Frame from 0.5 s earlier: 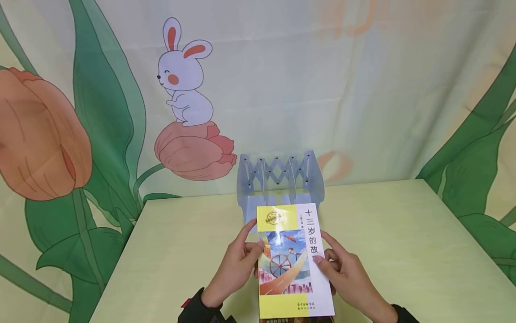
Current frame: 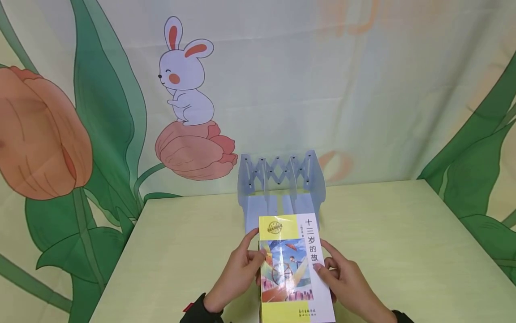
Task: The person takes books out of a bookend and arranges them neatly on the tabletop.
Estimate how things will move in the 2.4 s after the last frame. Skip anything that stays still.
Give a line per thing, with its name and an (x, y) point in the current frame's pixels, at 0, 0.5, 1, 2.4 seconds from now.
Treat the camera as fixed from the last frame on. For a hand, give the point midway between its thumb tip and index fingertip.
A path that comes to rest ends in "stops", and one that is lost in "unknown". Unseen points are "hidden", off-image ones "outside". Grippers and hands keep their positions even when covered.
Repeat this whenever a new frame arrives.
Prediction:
yellow and white book with ferris wheel cover: (294, 266) (294, 273) (293, 277) (293, 280)
left hand: (258, 229) (258, 236) (259, 239) (258, 244)
right hand: (303, 240) (302, 245) (302, 250) (300, 252)

